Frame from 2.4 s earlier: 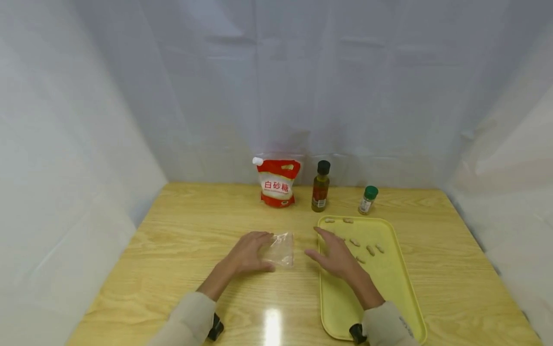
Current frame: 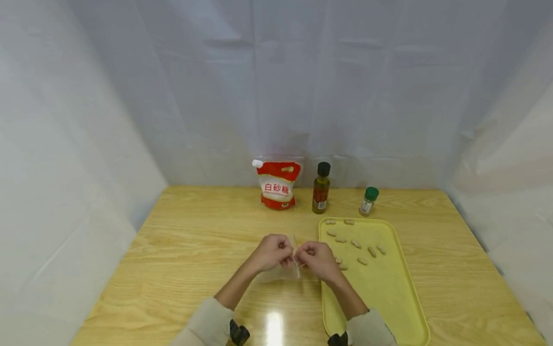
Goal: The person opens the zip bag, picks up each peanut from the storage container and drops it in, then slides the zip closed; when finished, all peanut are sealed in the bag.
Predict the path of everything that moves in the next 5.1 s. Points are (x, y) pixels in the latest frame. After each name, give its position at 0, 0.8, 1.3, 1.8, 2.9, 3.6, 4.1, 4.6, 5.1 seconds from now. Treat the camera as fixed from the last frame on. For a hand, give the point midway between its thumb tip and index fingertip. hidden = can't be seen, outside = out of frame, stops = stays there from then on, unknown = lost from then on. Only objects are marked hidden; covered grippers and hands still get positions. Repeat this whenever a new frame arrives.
clear zip bag: (282, 265) (284, 266) (287, 264) (289, 260) (288, 254) stops
peanut in shell: (331, 233) (331, 233) (331, 233) (331, 233) (331, 233) (330, 234) (332, 232) (308, 236) (292, 247)
left hand: (283, 249) (281, 250) (286, 263) (289, 260) (289, 249) stops
right hand: (291, 252) (291, 252) (296, 253) (295, 255) (327, 235) (322, 230) (322, 228) (302, 234) (287, 244)

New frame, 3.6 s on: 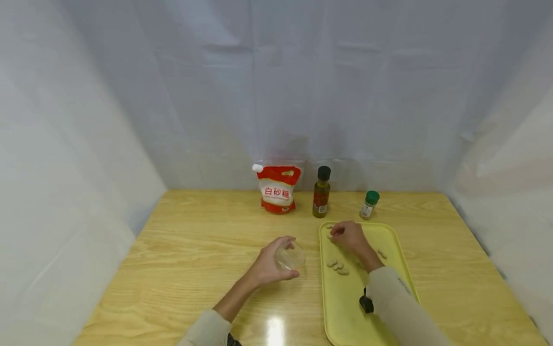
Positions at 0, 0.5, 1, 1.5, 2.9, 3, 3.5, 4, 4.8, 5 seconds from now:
peanut in shell: (331, 237) (332, 236) (309, 240) (293, 251) hidden hidden hidden hidden hidden hidden
peanut in shell: (350, 226) (350, 226) (350, 226) (350, 226) (349, 226) (348, 225) (349, 226) (342, 226) (305, 244) (297, 246)
right hand: (323, 234) (322, 232) (303, 238) (288, 249) (342, 222) (343, 222) (341, 224) (335, 224) (299, 241) (293, 243)

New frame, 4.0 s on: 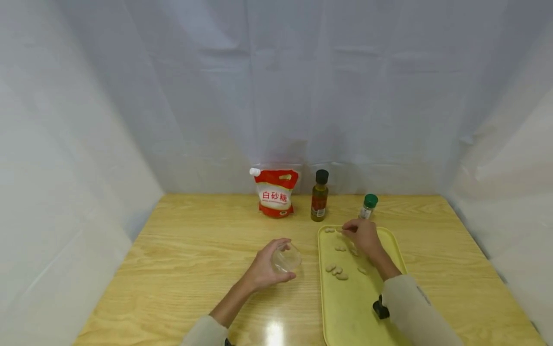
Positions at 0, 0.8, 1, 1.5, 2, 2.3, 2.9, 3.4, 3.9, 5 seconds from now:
peanut in shell: (340, 230) (302, 249) (295, 251) hidden hidden hidden hidden hidden hidden hidden
right hand: (333, 228) (297, 245) (291, 248) (297, 244) (314, 231) (319, 225) (320, 228) (321, 227) (317, 231) (290, 251)

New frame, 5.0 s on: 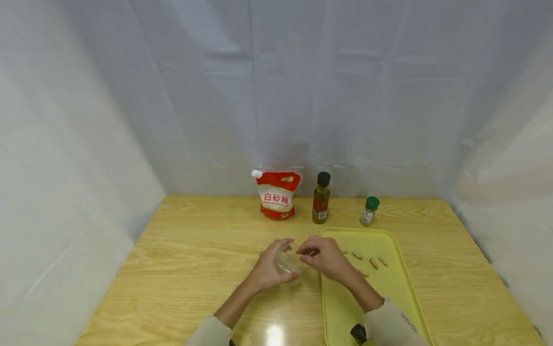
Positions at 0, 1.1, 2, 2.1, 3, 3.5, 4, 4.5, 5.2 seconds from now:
peanut in shell: (344, 252) (344, 252) (338, 249) (336, 249) (300, 253) hidden hidden hidden hidden
right hand: (291, 253) (334, 241) (329, 245) (327, 245) (293, 250) (294, 251) (320, 248) (343, 244) (343, 250)

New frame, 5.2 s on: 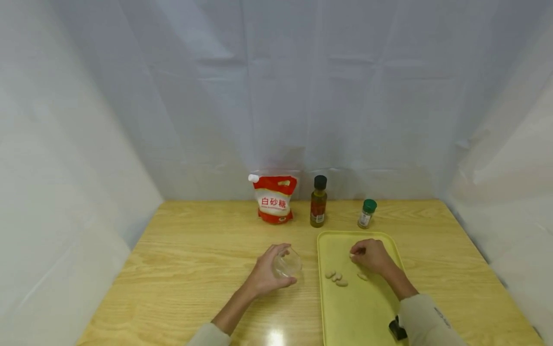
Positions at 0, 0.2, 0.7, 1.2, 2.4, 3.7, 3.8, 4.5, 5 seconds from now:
peanut in shell: (353, 256) (348, 255) (326, 251) (299, 257) hidden hidden hidden hidden hidden
peanut in shell: (330, 275) (330, 275) (330, 275) (330, 275) (330, 275) (328, 270) (327, 269) (308, 256) (296, 258)
right hand: (342, 253) (338, 252) (317, 249) (292, 254) (316, 253) (321, 260) (321, 259) (302, 251) (291, 253)

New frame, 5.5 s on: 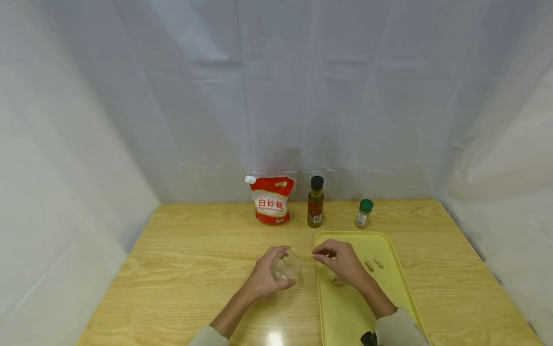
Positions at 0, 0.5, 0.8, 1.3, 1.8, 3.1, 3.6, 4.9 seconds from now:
peanut in shell: (334, 279) (334, 279) (334, 279) (332, 278) (330, 274) (287, 259) hidden hidden
right hand: (305, 252) (322, 261) (324, 267) (324, 271) (324, 267) (283, 257) (293, 255) (331, 279)

